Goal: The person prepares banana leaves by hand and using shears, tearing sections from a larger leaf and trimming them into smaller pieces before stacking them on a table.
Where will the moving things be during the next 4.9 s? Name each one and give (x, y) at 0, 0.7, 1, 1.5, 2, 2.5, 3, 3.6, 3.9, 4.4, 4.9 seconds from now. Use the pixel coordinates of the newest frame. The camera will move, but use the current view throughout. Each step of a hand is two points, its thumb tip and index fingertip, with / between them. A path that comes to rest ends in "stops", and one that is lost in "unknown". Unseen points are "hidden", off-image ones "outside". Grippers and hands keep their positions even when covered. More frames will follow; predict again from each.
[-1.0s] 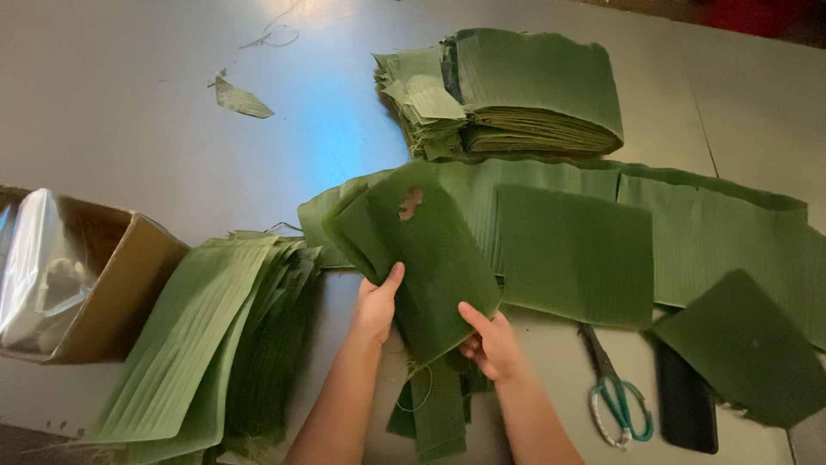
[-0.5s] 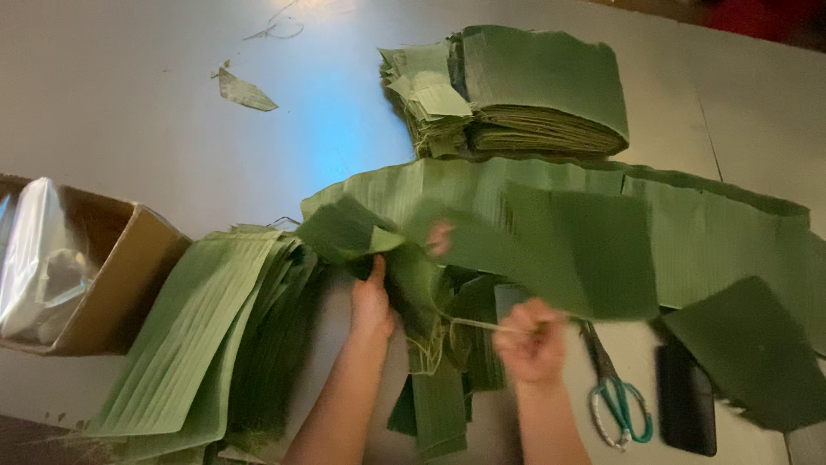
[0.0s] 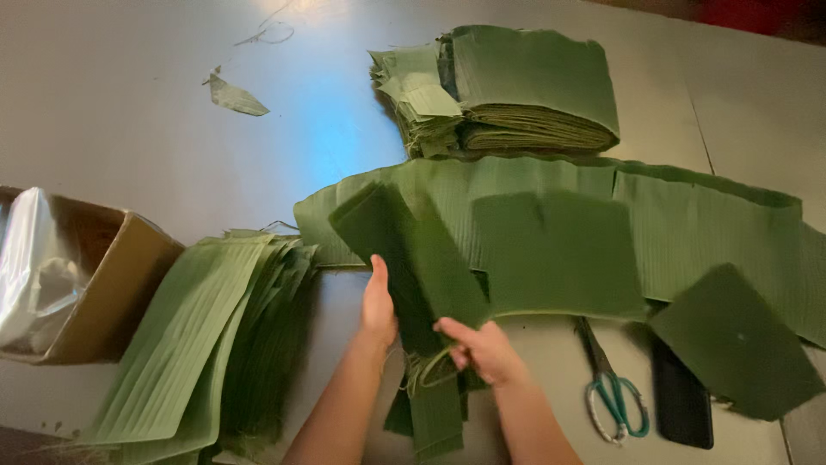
bundle of cut banana leaf pieces: (407, 265) (429, 269) (440, 270) (450, 278) (404, 271) (397, 260) (410, 273) (418, 254) (392, 261) (375, 255) (418, 245)
rectangular banana leaf piece: (561, 254) (561, 254) (561, 254) (561, 254) (561, 254) (528, 252) (557, 228) (473, 235) hidden hidden hidden
left hand: (379, 258)/(407, 257) (438, 286)/(436, 273) (444, 289)/(438, 276) (453, 300)/(451, 282) (410, 277)/(407, 258) (422, 276)/(419, 265) (427, 278)/(419, 270) (409, 274)/(400, 254) (405, 282)/(386, 263) (392, 286)/(387, 272) (379, 265)/(395, 268)
right hand: (449, 322)/(443, 328) (448, 286)/(462, 259) (453, 265)/(458, 249) (452, 273)/(458, 264) (506, 355)/(503, 384) (503, 285)/(488, 288) (524, 305)/(516, 310) (499, 283)/(479, 284) (518, 274)/(504, 281) (590, 295)/(569, 290) (472, 300)/(468, 302)

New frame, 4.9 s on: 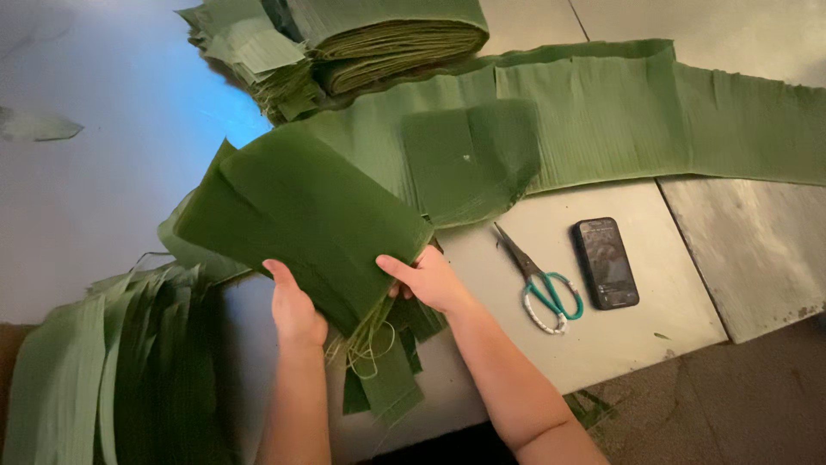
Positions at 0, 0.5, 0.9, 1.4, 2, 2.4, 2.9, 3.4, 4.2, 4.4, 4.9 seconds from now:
bundle of cut banana leaf pieces: (307, 222) (300, 218) (307, 230) (258, 253) (304, 224) (293, 225) (289, 250) (290, 243) (274, 240) (259, 240) (260, 238)
left hand: (272, 259)/(298, 253) (310, 257)/(300, 244) (306, 256)/(310, 246) (273, 255)/(282, 246) (318, 257)/(304, 243) (296, 264)/(290, 246) (278, 272)/(282, 256) (294, 259)/(297, 249) (309, 265)/(299, 251) (300, 262)/(293, 255) (297, 261)/(291, 249)
right hand: (381, 260)/(380, 263) (388, 252)/(388, 250) (375, 276)/(372, 263) (479, 247)/(450, 231) (371, 277)/(374, 255) (369, 286)/(366, 259) (402, 299)/(393, 278) (373, 312)/(375, 295) (563, 262)/(578, 250) (585, 272)/(604, 257) (521, 291)/(530, 277)

